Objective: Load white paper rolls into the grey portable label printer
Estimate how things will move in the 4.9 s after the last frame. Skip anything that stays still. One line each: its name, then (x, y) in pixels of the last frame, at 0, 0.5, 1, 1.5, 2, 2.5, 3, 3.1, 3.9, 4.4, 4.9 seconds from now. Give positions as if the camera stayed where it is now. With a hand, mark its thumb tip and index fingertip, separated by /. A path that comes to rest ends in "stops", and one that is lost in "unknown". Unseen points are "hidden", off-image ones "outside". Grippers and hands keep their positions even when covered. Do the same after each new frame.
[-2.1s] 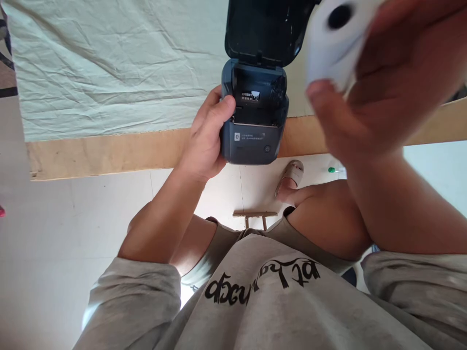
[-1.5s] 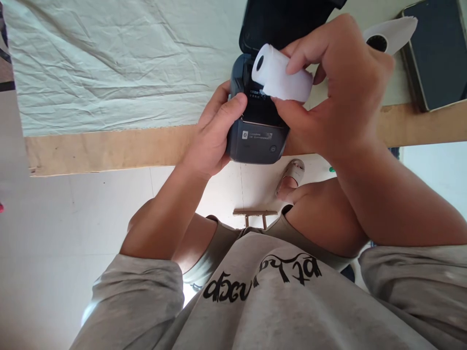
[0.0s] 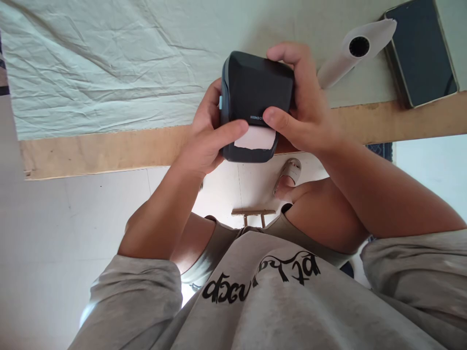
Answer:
grey portable label printer: (255, 105) (255, 106) (256, 105) (255, 105) (258, 103) (256, 104) (260, 113) (259, 114) (254, 106) stops
thick white paper roll with small core: (255, 137) (252, 136) (254, 134) (252, 134) (262, 104) (260, 100) (264, 113) (264, 116) (307, 86) (296, 84) (296, 84)
thin white paper roll with wide black core: (344, 59) (344, 59) (344, 59) (344, 59) (344, 59) (344, 59) (344, 59) (344, 59) (344, 59) (344, 59) (332, 67)
left hand: (252, 118)/(246, 83) (248, 107)/(245, 89) (220, 80)/(254, 84) (221, 77)/(246, 79) (239, 87)/(251, 81) (237, 87)/(251, 86) (250, 92)/(261, 86) (245, 94)/(260, 91) (234, 82)/(251, 86) (234, 84)/(249, 92) (234, 85)/(248, 92)

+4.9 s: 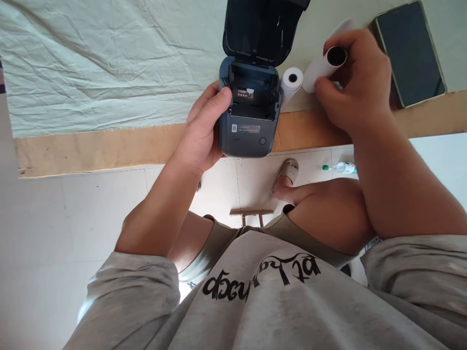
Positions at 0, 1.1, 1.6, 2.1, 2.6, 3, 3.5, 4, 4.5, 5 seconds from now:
thin white paper roll with wide black core: (324, 67) (331, 67) (372, 39) (292, 46) (249, 96) (242, 104) (253, 109) (250, 141) (247, 141) (251, 134)
left hand: (229, 84)/(243, 90) (230, 82)/(248, 91) (230, 85)/(242, 90) (230, 85)/(250, 86) (229, 89)/(240, 88) (245, 113)/(237, 69) (248, 127)/(239, 67) (254, 111)/(248, 92) (246, 110)/(242, 93) (237, 97)/(244, 92)
right hand: (321, 88)/(321, 55) (322, 89)/(331, 49) (364, 56)/(381, 8) (273, 86)/(281, 41) (260, 96)/(263, 96) (253, 127)/(259, 123) (334, 50)/(326, 8) (273, 125)/(273, 99) (266, 125)/(257, 96) (291, 112)/(273, 99)

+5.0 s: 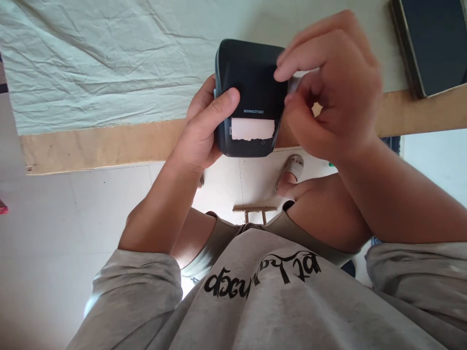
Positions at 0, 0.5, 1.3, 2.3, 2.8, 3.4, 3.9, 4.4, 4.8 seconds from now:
thin white paper roll with wide black core: (252, 128) (250, 127) (252, 123) (255, 92) (256, 95) outside (369, 40) (384, 29) (384, 29)
left hand: (238, 87)/(245, 81) (236, 85)/(243, 81) (218, 68)/(255, 78) (235, 78)/(244, 78) (240, 84)/(251, 66) (231, 78)/(245, 60) (234, 80)/(243, 61) stops
right hand: (297, 103)/(278, 88) (289, 108)/(281, 103) (276, 101)/(275, 105) (311, 54)/(302, 55) (270, 100)/(261, 81) (414, 4)/(372, 2) (341, 69)/(370, 24) (308, 91)/(332, 0) (295, 94)/(309, 17)

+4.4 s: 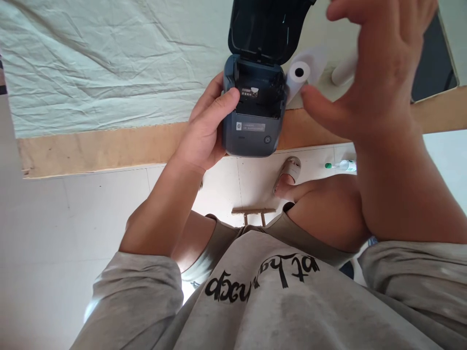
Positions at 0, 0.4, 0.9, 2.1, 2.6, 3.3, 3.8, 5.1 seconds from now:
thick white paper roll with small core: (297, 79) (301, 75) (304, 79) (269, 73) (256, 93) (259, 103) (255, 137) (251, 125)
left hand: (240, 87)/(249, 72) (239, 88)/(246, 72) (239, 91)/(248, 75) (241, 87)/(248, 73) (241, 88)/(248, 66) (255, 119)/(246, 57) (251, 103)/(250, 87) (213, 73)/(248, 79)
right hand: (307, 97)/(328, 18) (294, 99)/(307, 31) (305, 96)/(299, 62) (277, 93)/(273, 70) (272, 90)/(271, 93) (331, 62)/outside (266, 112)/(267, 56) (264, 118)/(264, 43)

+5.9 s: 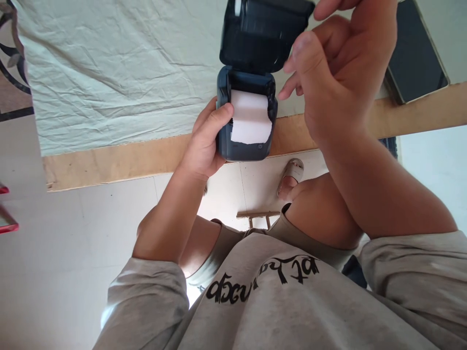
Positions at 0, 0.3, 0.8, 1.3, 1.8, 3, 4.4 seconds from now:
thick white paper roll with small core: (250, 110) (252, 115) (300, 61) (286, 79) (288, 87) stops
thin white paper roll with wide black core: (345, 66) (345, 66) (345, 66) (345, 66) (345, 66) (337, 55) (247, 117)
left hand: (232, 105)/(241, 103) (236, 102)/(248, 103) (216, 90)/(241, 96) (215, 91)/(247, 93) (218, 91)/(241, 95) (221, 93)/(242, 94) (249, 124)/(238, 78)
right hand: (308, 38)/(310, 32) (262, 106)/(261, 101) (306, 71)/(283, 52) (273, 98)/(285, 76) (358, 76)/(371, 14) (340, 80)/(354, 21) (283, 105)/(280, 85)

